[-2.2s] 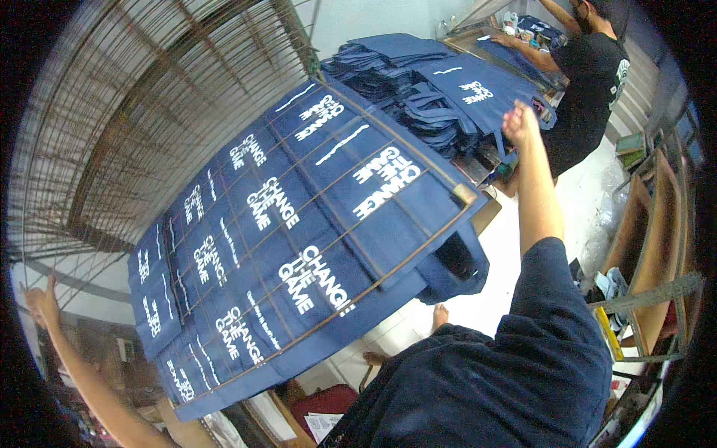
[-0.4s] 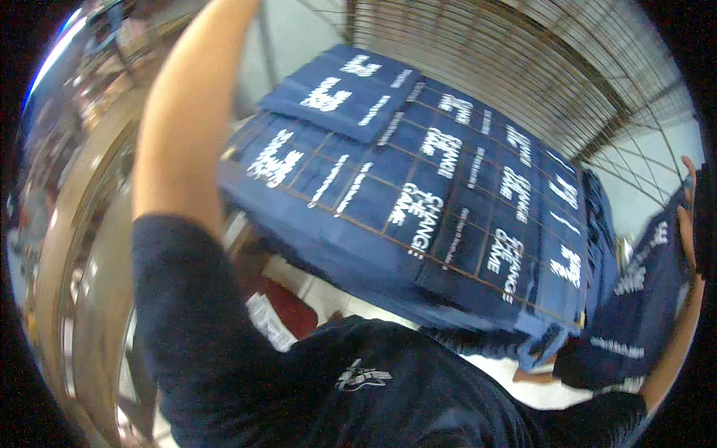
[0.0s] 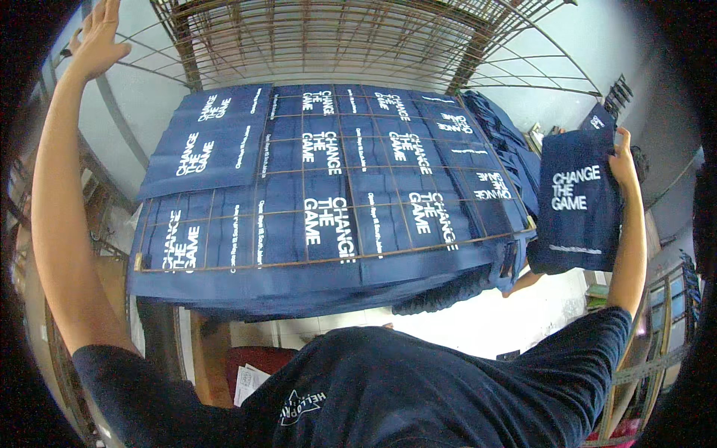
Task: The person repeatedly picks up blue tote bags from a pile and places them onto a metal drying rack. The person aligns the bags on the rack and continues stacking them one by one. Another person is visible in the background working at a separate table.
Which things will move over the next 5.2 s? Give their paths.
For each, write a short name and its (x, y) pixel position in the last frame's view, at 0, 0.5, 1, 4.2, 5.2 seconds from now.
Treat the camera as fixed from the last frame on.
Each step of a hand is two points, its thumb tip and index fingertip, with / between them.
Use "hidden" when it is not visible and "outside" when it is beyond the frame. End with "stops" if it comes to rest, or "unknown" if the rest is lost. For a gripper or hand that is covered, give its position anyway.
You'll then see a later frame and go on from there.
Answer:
blue printed tote bag: (578, 199) (416, 204) (188, 224) (197, 226) (197, 226)
right hand: (611, 157)/(611, 125) (519, 131)/(458, 61) (146, 150)/(115, 135) (307, 180)/(319, 176) (545, 256)/(546, 258)

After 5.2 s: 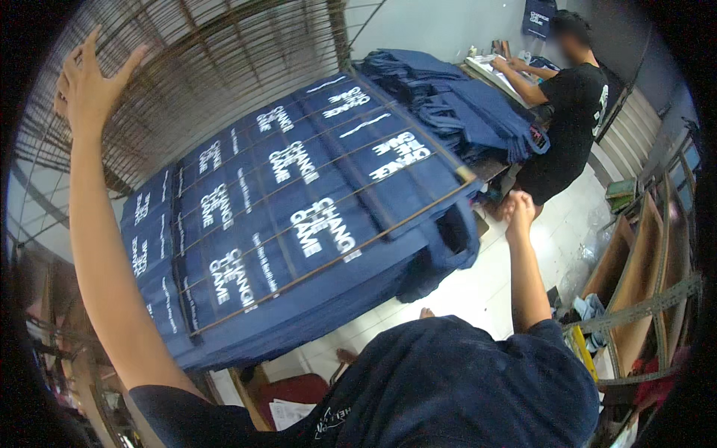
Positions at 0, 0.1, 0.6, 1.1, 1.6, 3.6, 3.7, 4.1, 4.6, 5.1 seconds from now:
blue printed tote bag: hidden hidden hidden hidden (523, 83) (387, 103) (313, 129) (165, 196) (213, 149) (226, 130)
left hand: (128, 53)/(95, 29) (164, 10)/outside (145, 29)/(141, 16) (129, 43)/(128, 27) (121, 44)/(122, 31) unknown
right hand: (511, 195)/(514, 197) (511, 214)/(511, 216) (504, 282)/(508, 284) (494, 264)/(496, 260) (487, 220)/(489, 218) (443, 11)/(372, 16) (353, 6)/(291, 22) (208, 97)/(202, 91) (253, 130)/(257, 123) (267, 116)/(266, 115)

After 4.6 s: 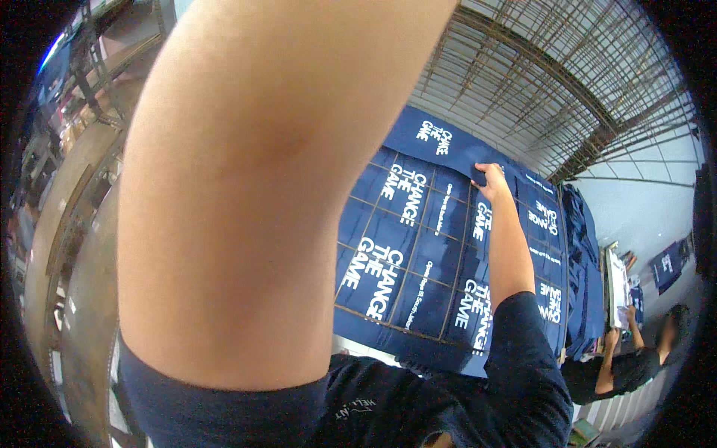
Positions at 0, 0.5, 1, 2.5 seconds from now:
blue printed tote bag: (441, 142) (465, 142) (461, 133) (423, 134)
right hand: (476, 164)/(481, 161) (494, 166)/(493, 164) (486, 160)/(487, 159) (502, 163)/(518, 180)

